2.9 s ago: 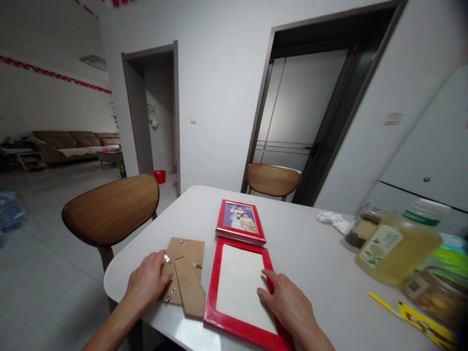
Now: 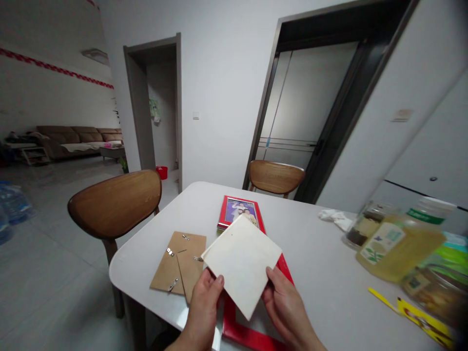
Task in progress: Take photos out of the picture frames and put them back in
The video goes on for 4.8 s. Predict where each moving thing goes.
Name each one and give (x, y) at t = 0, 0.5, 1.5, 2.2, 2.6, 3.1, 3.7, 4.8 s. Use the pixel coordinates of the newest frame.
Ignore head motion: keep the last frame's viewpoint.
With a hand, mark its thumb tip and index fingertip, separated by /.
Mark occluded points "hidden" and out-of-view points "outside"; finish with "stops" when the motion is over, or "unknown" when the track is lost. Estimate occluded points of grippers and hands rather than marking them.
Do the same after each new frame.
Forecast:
red picture frame (couple portrait): (257, 304) (257, 304) (257, 304) (257, 304) (257, 304) (257, 304) (257, 304) (250, 277)
brown backing board with stand: (180, 263) (180, 263) (180, 263) (180, 263) (189, 262) (202, 259) (255, 282) (250, 273)
photo of couple in red dress and dark suit: (242, 263) (265, 294) (260, 288) (255, 289) (262, 286) (262, 286) hidden hidden
left hand: (224, 273)/(223, 260) outside/(252, 309) (245, 347)/(248, 331) (244, 345)/(250, 317) (170, 308)/(174, 278) (188, 301)/(192, 275) (243, 316)/(247, 304) (248, 336)/(238, 315)
right hand: (265, 265)/(261, 257) (279, 278)/(270, 272) (276, 272)/(269, 268) (272, 277)/(274, 272) (193, 293)/(198, 273) (218, 294)/(211, 269) (274, 316)/(269, 297) (252, 334)/(241, 313)

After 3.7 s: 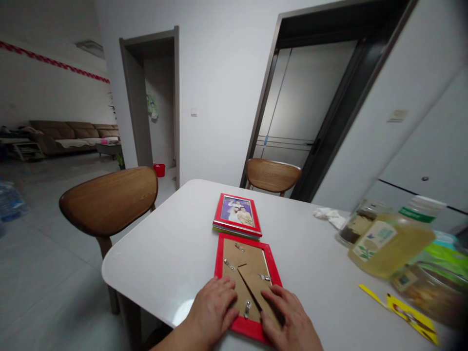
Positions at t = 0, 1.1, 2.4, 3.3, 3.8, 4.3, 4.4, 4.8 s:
red picture frame (couple portrait): (246, 283) (242, 274) (238, 271) (241, 275) (246, 279) (252, 283) (261, 297) (246, 282)
brown backing board with stand: (246, 280) (242, 273) (242, 268) (242, 277) hidden hidden hidden hidden
photo of couple in red dress and dark suit: hidden hidden hidden hidden hidden (253, 285) (261, 296) (246, 280)
left hand: (236, 313)/(240, 300) (240, 333)/(231, 311) (231, 333)/(226, 312) (235, 337)/(227, 305) unknown
right hand: (266, 312)/(262, 293) (244, 330)/(234, 310) (225, 267)/(223, 272) (255, 238)/(252, 242) unknown

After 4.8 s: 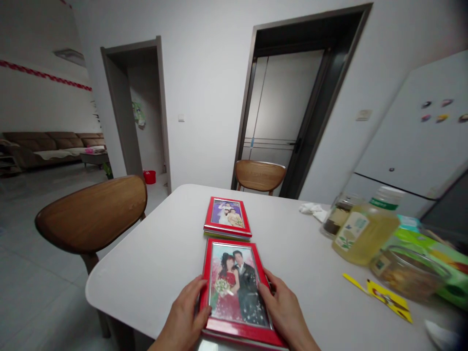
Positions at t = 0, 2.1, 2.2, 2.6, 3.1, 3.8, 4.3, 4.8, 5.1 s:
red picture frame (couple portrait): (235, 288) (304, 282) stops
photo of couple in red dress and dark suit: (235, 286) (304, 282) stops
red picture frame (purple portrait): (227, 214) (228, 216) (228, 220) (227, 252) (219, 293) stops
brown backing board with stand: hidden hidden hidden hidden (206, 298) (212, 291) (208, 288) (211, 288) (210, 293)
left hand: (210, 308)/(209, 281) (216, 247)/(216, 228) (216, 249)/(213, 231) (221, 246)/(212, 223) (196, 290)/(195, 255) (194, 291)/(194, 260) stops

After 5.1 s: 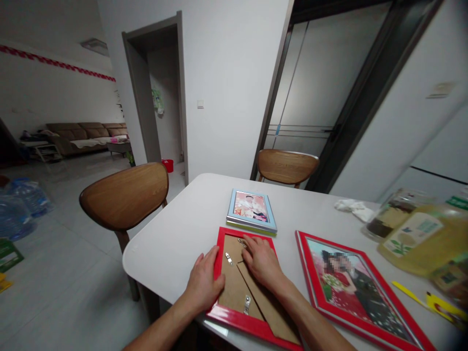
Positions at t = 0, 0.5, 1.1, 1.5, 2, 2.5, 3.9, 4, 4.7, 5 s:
red picture frame (purple portrait): (249, 283) (251, 282) (257, 290) (257, 290) (263, 280) (266, 277) (262, 281) stops
brown backing board with stand: (247, 283) (252, 277) (259, 277) (214, 257) (181, 263) stops
purple wedding photo with beige printed back: hidden hidden hidden (261, 280) (261, 280) (247, 242) (214, 249) (224, 253) (263, 274) (261, 275)
left hand: (221, 276)/(220, 248) (224, 273)/(224, 247) (234, 271)/(231, 255) (194, 242)/(193, 249) (201, 265)/(200, 242) (241, 280)/(249, 247) (211, 257)/(213, 244) (218, 258)/(217, 246) (238, 315)/(245, 285) (242, 312)/(249, 290)
right hand: (246, 252)/(243, 241) (252, 297)/(245, 291) (260, 280)/(255, 261) (276, 272)/(277, 256) (293, 268)/(294, 248) (284, 262)/(291, 244) (244, 247)/(238, 241) (252, 254)/(243, 246) (279, 260)/(266, 248) (275, 259)/(277, 259)

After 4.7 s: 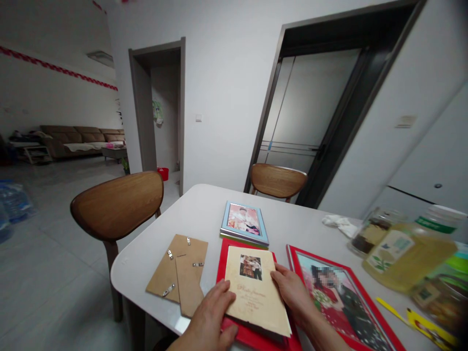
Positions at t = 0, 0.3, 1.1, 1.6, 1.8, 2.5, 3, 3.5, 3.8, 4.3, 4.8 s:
red picture frame (purple portrait): (256, 295) (256, 295) (256, 295) (256, 295) (256, 295) (247, 282) (246, 280) (246, 284) (247, 285) (245, 286) (243, 285)
brown backing board with stand: (180, 270) (180, 270) (178, 272) (242, 291) (253, 289) (248, 279) (247, 277) (248, 282) (248, 282) (247, 278) (241, 274)
left hand: (229, 331)/(236, 299) (233, 328)/(240, 305) (159, 323)/(166, 290) (226, 334)/(233, 303) (237, 325)/(243, 303) (241, 343)/(240, 305) (239, 337)/(234, 314) (237, 337)/(234, 312) (237, 336)/(234, 312) (238, 339)/(235, 311) (237, 340)/(236, 310)
right hand: (270, 273)/(258, 261) (267, 272)/(268, 273) (183, 306)/(186, 284) (266, 326)/(260, 300) (274, 321)/(269, 302) (260, 314)/(258, 293) (248, 325)/(239, 304) (258, 295)/(253, 278) (259, 282)/(259, 280) (229, 267)/(225, 266) (228, 262)/(226, 269)

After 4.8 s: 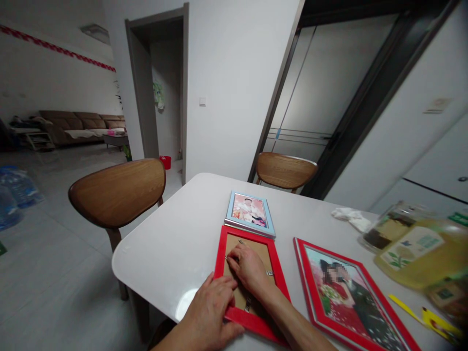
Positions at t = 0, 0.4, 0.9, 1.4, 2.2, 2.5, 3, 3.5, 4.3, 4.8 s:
red picture frame (purple portrait): (250, 281) (252, 280) (253, 277) (308, 281) (366, 302) (356, 290) (347, 277) stops
brown backing board with stand: (252, 273) (248, 278) (251, 274) (274, 249) hidden hidden hidden hidden hidden hidden
purple wedding photo with beige printed back: hidden hidden hidden hidden (364, 299) (355, 287) (347, 275) stops
light blue picture frame: (249, 212) (249, 212) (249, 212) (249, 212) (249, 212) (249, 212) (249, 212) (255, 227) (245, 278) (250, 293)
left hand: (242, 334)/(241, 303) (241, 332)/(240, 303) (240, 325)/(236, 296) (313, 332)/(280, 280) (333, 341)/(321, 289) (318, 317)/(323, 280) (240, 253)/(235, 238) (229, 241)/(223, 237) (281, 349)/(295, 320) (227, 303)/(224, 264)
right hand: (233, 254)/(230, 260) (245, 237)/(248, 242) (297, 258)/(289, 254) (309, 282)/(292, 263) (394, 304)/(381, 290) (399, 323)/(390, 305) (283, 245)/(280, 230) (248, 242)/(242, 232) (289, 295)/(286, 271) (284, 311)/(286, 294)

